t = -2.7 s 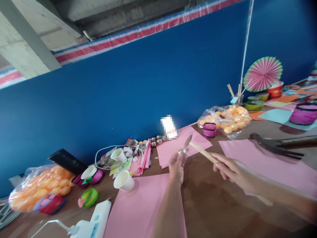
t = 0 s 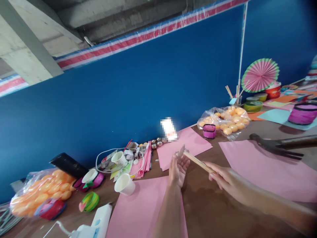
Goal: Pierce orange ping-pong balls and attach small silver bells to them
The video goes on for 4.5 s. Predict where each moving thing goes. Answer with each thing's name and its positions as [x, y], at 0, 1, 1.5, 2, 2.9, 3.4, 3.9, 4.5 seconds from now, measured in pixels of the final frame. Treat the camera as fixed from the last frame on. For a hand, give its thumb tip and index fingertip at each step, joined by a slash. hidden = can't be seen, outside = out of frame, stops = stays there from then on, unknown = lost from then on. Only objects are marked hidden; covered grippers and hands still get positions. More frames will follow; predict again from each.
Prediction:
small hammer with light wooden handle: [212, 172] [212, 171] [212, 170] [211, 172] hidden hidden [252, 154] [252, 154]

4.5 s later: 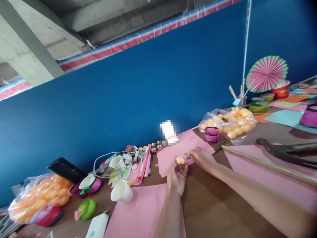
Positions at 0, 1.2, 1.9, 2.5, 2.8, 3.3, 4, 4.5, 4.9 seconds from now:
left hand: [175, 161]/[176, 156] [181, 162]/[179, 156] stops
right hand: [192, 155]/[192, 158] [186, 161]/[186, 163] [186, 161]/[186, 164] [186, 161]/[187, 164] [186, 160]/[187, 163] [186, 160]/[187, 161] [186, 159]/[185, 158] [185, 163]/[182, 158] [186, 161]/[182, 156]

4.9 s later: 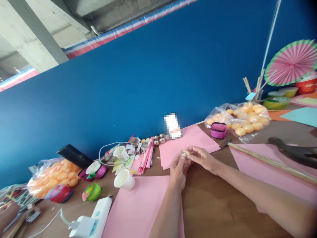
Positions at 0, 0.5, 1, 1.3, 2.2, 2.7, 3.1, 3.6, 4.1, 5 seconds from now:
right hand: [188, 156]/[185, 151] [188, 157]/[185, 150] [188, 158]/[186, 151] [187, 159]/[186, 151] [188, 156]/[184, 152] [188, 155]/[182, 151] [188, 155]/[184, 152] [190, 155]/[183, 151] [197, 147]/[190, 143] [194, 151]/[193, 152]

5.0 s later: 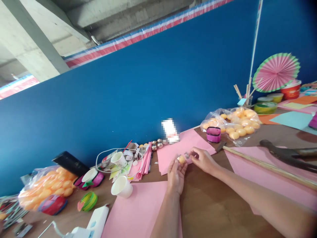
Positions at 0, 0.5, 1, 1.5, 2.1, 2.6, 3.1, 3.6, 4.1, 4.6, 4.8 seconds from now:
right hand: [191, 156]/[190, 156] [187, 155]/[187, 157] [186, 157]/[186, 157] [185, 157]/[185, 160] [185, 158]/[185, 161] [186, 159]/[186, 161] [186, 159]/[186, 159] [185, 159]/[186, 160] [185, 159]/[185, 159] [185, 158]/[185, 156] [185, 158]/[184, 155]

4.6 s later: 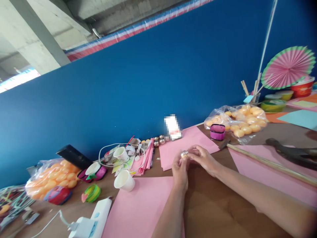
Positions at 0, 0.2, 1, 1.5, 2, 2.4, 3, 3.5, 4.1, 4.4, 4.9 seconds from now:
left hand: [185, 157]/[181, 149] [184, 156]/[182, 150] [184, 156]/[186, 152] [185, 157]/[185, 153] [186, 158]/[186, 155] [187, 158]/[185, 155] [188, 159]/[186, 153] [182, 156]/[185, 153] [179, 156]/[180, 151] stops
right hand: [188, 154]/[188, 152] [188, 155]/[186, 151] [187, 157]/[184, 152] [189, 156]/[184, 150] [189, 155]/[186, 151] [189, 155]/[185, 150] [189, 153]/[185, 150] [190, 152]/[186, 148] [194, 152]/[193, 154] stops

